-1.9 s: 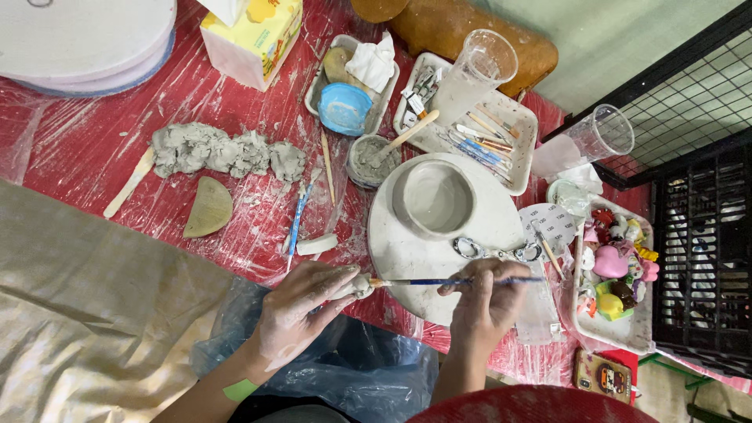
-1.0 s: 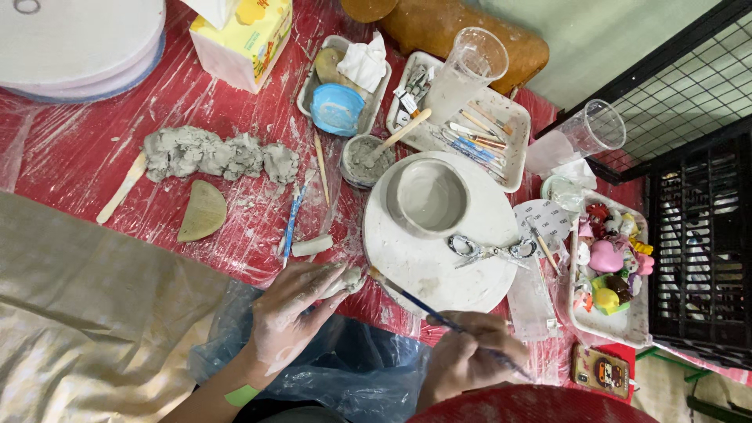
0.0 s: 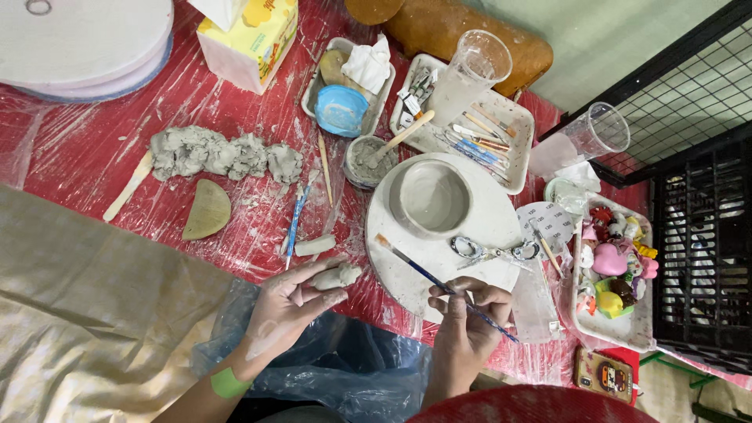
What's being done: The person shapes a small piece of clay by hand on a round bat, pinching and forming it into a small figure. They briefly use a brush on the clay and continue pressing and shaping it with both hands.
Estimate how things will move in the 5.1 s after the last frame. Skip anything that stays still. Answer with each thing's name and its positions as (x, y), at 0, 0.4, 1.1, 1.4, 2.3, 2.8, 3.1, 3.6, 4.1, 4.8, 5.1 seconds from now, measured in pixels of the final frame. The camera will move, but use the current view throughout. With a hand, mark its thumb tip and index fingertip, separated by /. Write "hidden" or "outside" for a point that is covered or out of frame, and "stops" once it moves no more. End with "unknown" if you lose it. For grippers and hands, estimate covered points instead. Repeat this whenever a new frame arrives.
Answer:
blue-handled paintbrush: (447, 289) (428, 321) (415, 330) (404, 331) (418, 332) (376, 330) (453, 321) (437, 320) (400, 326) (405, 322) (446, 312)
left hand: (337, 297)/(339, 259) (339, 289)/(335, 254) (334, 291)/(338, 262) (335, 294)/(340, 259) (337, 289)/(335, 256) (334, 277)/(330, 250) (333, 284)/(329, 247) (333, 283)/(329, 251) (333, 284)/(331, 250) (338, 289)/(347, 258) (336, 286)/(358, 278)
right hand: (464, 295)/(478, 299) (438, 332)/(459, 337) (417, 343)/(440, 348) (400, 347)/(421, 356) (421, 342)/(438, 345) (373, 364)/(390, 373) (460, 321)/(483, 326) (439, 322)/(462, 326) (395, 334)/(402, 348) (423, 348)/(428, 340) (457, 335)/(456, 323)

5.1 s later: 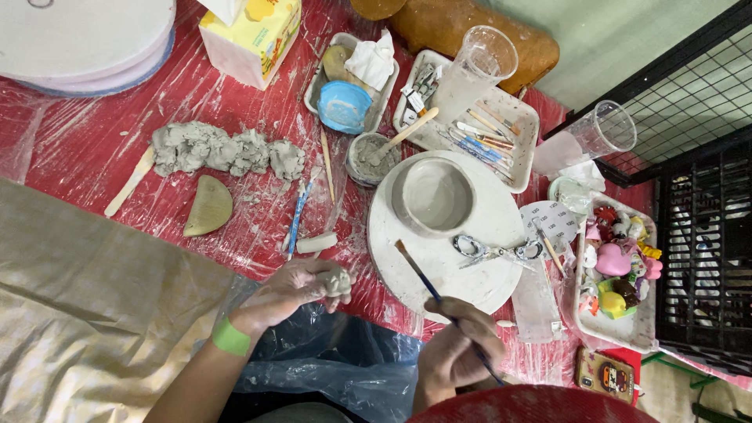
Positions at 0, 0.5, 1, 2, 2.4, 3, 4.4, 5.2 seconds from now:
blue-handled paintbrush: (448, 311) (380, 280) (380, 280) (479, 276) (475, 274) (472, 280) (469, 272) (469, 272)
small grey clay figure: (334, 281) (322, 288) (330, 289) (398, 296) (404, 282) (397, 278) (396, 266) (396, 266)
left hand: (337, 284)/(359, 276) (310, 261)/(376, 267) (339, 285)/(380, 260) (397, 304)/(416, 284) (404, 283)/(431, 264) (398, 285)/(412, 261) (200, 163)/(187, 137) (204, 140)/(197, 108)
right hand: (458, 335)/(457, 322) (327, 317)/(361, 275) (318, 305)/(341, 282) (448, 286)/(475, 257) (484, 255)/(492, 239) (483, 267)/(489, 252) (147, 91)/(145, 66) outside

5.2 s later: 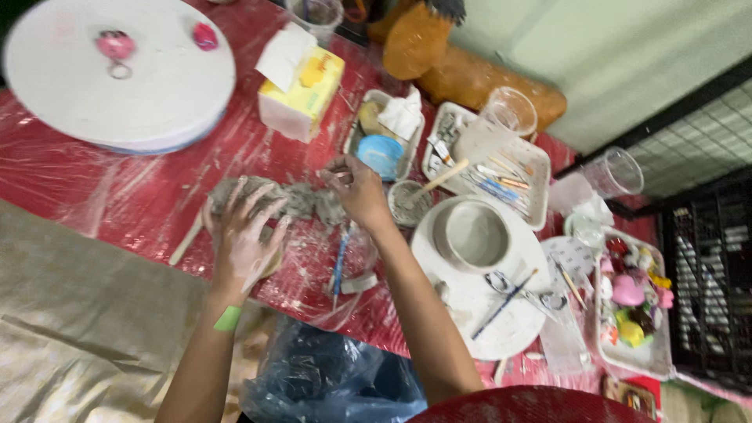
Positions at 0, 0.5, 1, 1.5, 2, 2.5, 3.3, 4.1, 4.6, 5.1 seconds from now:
small grey clay figure: (442, 294) (442, 294) (442, 294) (442, 294) (442, 294) (442, 294) (442, 294) (442, 294) (449, 314) (456, 312)
left hand: (299, 210)/(294, 183) (432, 357)/(440, 340) (441, 349)/(448, 332) (438, 340)/(445, 323) (448, 347)/(457, 334) (465, 372)/(476, 352) (468, 370)/(481, 354) (440, 338)/(450, 318) (454, 336)/(457, 300) (456, 330)/(457, 296)
right hand: (272, 125)/(284, 116) (507, 345)/(498, 347) (487, 352)/(496, 347) (489, 332)/(497, 327) (485, 328)/(503, 305) (483, 331)/(497, 311) (482, 335)/(485, 327) (487, 325)/(492, 317) (476, 317)/(487, 305) (473, 316)/(483, 299)

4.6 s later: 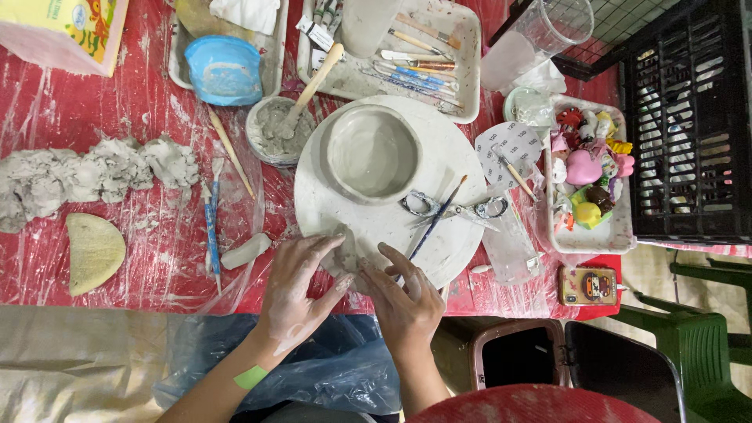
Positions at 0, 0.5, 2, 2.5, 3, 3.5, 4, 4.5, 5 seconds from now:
small grey clay figure: (347, 250) (346, 249) (349, 263) stops
left hand: (348, 278)/(338, 236) (349, 271)/(338, 232) (336, 272)/(357, 246) (346, 282)/(352, 254) stops
right hand: (351, 258)/(358, 241) (347, 257)/(350, 235) (367, 249)/(368, 231) (358, 244)/(361, 227) (351, 250)/(365, 228) (342, 248)/(357, 218) (370, 249)/(369, 231) (363, 258)/(358, 243) (365, 258)/(356, 241)

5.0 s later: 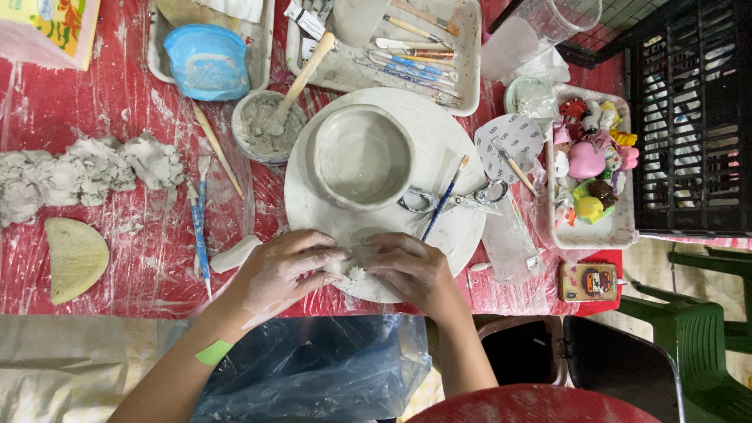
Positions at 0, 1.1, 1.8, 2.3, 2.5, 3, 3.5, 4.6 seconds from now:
small grey clay figure: (348, 269) (348, 268) (334, 256) (337, 258) (337, 258) (337, 258) (350, 267) (350, 264)
left hand: (332, 279)/(346, 256) (329, 279)/(345, 253) (325, 287)/(332, 239) (98, 303)/(39, 256) (94, 304)/(36, 261) (313, 298)/(307, 266) (340, 280)/(343, 252) (344, 278)/(342, 257)
right hand: (360, 265)/(350, 248) (349, 262)/(349, 248) (327, 221)/(328, 201) outside outside (336, 250)/(333, 231) (362, 261)/(358, 246) (363, 274)/(365, 244)

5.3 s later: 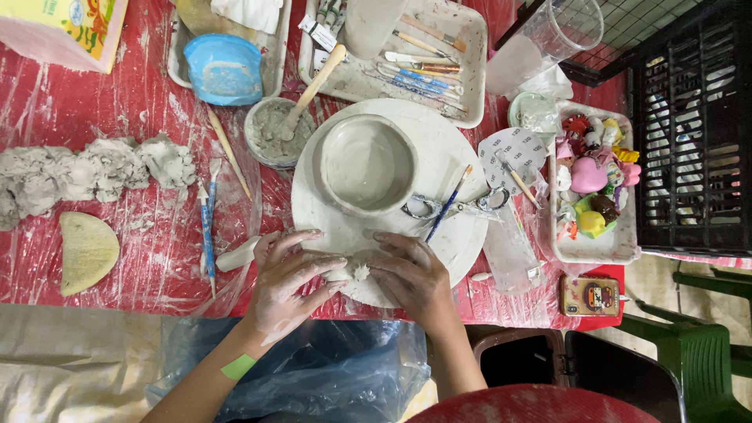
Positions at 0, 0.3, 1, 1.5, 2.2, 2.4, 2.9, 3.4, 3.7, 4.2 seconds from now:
left hand: (341, 284)/(341, 261) (340, 285)/(340, 262) (342, 285)/(342, 263) (342, 283)/(342, 261) (339, 281)/(343, 259) (341, 282)/(341, 258) (340, 280)/(342, 257) (339, 280)/(342, 258) (335, 277)/(344, 257) (328, 274)/(347, 258)
right hand: (367, 270)/(362, 249) (365, 274)/(364, 257) (365, 270)/(367, 255) (374, 281)/(362, 257) (368, 271)/(367, 259) (370, 265)/(368, 254) (373, 273)/(371, 264) (377, 286)/(371, 273) (383, 266)/(383, 249) (365, 274)/(362, 260)

